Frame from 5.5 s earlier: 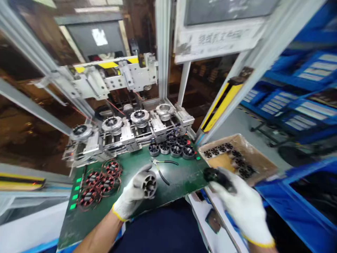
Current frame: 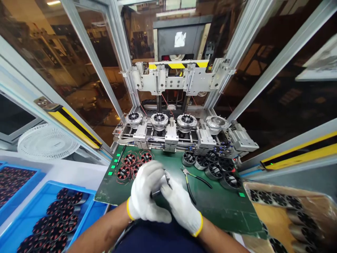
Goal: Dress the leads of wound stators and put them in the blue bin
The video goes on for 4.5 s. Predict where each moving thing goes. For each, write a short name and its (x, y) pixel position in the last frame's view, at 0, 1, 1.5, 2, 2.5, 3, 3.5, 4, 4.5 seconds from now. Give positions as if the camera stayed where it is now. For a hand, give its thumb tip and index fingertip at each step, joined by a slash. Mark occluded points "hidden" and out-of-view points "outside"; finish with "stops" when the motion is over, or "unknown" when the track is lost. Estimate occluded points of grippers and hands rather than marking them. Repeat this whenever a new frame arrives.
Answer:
bare steel stator core: (160, 184) (223, 119) (221, 119) (215, 124) stops
black plastic stator insulator: hidden (224, 115) (221, 115) (215, 121) stops
right hand: (163, 184)/(156, 175) (226, 122)/(222, 118) (221, 124)/(221, 119) (217, 137)/(215, 122) (234, 124)/(223, 118) (225, 125)/(215, 121) (211, 118)/(207, 116) (182, 118)/(177, 116) (155, 116)/(154, 115)

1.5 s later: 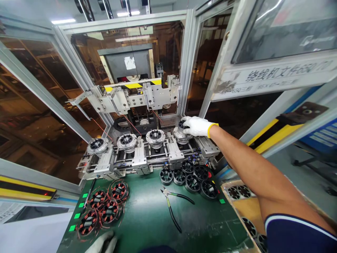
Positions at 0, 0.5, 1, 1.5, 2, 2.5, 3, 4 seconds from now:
right hand: (184, 133)/(184, 129) (185, 146)/(181, 131) (193, 132)/(185, 127) (188, 134)/(180, 131) (173, 130)/(171, 128) (146, 136)/(143, 133) (116, 140)/(117, 138) (226, 195)/(228, 192)

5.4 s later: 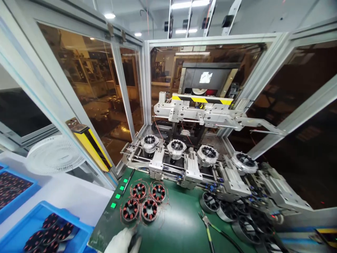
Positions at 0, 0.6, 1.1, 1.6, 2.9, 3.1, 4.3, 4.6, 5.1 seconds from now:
copper-wound stator: (150, 210) (150, 210) (150, 210) (148, 207) (168, 236) (166, 247) (169, 245) stops

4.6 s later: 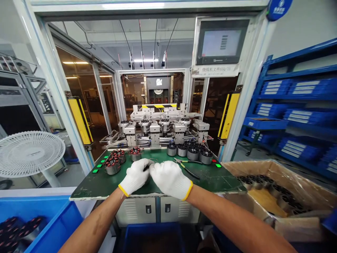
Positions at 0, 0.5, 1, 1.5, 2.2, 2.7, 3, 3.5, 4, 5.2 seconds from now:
copper-wound stator: (148, 170) (148, 169) (148, 167) (143, 174) (144, 173) (148, 177) (149, 177) (149, 177) (149, 175) (152, 175)
left hand: (149, 167)/(153, 167) (150, 168)/(154, 166) (150, 168)/(151, 164) (146, 180)/(145, 169) (143, 168)/(148, 165) (144, 169)/(142, 168) (144, 169)/(140, 167) (149, 170)/(142, 163) (129, 166)/(129, 172) (155, 183)/(158, 171)
right hand: (157, 169)/(156, 169) (155, 161)/(156, 166) (170, 152)/(168, 155) (167, 165)/(167, 167) (156, 169)/(152, 161) (164, 156)/(160, 147) (172, 178)/(165, 173) (187, 163)/(184, 154) (161, 173)/(158, 168) (166, 164)/(162, 162)

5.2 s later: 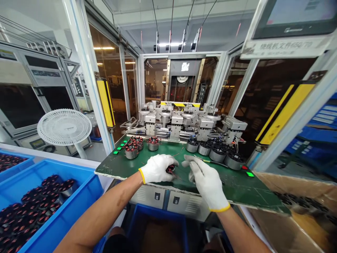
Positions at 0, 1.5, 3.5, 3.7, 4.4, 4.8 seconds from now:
copper-wound stator: (170, 169) (163, 168) (164, 163) (164, 163) (162, 170) (163, 171)
black and yellow cutting pliers: (207, 162) (207, 162) (167, 104) (185, 151) (194, 164) (194, 164)
left hand: (174, 179)/(178, 166) (167, 173)/(168, 165) (169, 166)/(169, 158) (168, 165)/(169, 156) (168, 171)/(168, 163) (167, 177)/(171, 162)
right hand: (190, 162)/(184, 158) (242, 165)/(246, 157) (176, 110)/(176, 105) (194, 158)/(193, 150) (261, 185)/(263, 173) (242, 175)/(243, 165)

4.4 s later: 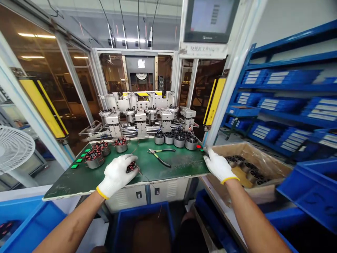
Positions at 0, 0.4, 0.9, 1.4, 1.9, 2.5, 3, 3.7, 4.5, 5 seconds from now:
left hand: (135, 167)/(136, 159) (135, 173)/(138, 158) (136, 167)/(136, 160) (140, 183)/(145, 179) (126, 175)/(137, 170) (124, 176)/(129, 174) (138, 158)/(144, 159) (133, 175)/(138, 168) (135, 172)/(139, 165) (136, 175)/(133, 154)
right hand: (207, 155)/(208, 147) (193, 152)/(194, 144) (144, 175)/(142, 172) (149, 169)/(150, 170) (149, 164)/(147, 164) (148, 164)/(147, 165) (141, 183)/(140, 182) (133, 177)/(135, 174) (144, 168)/(142, 162) (152, 173)/(147, 163)

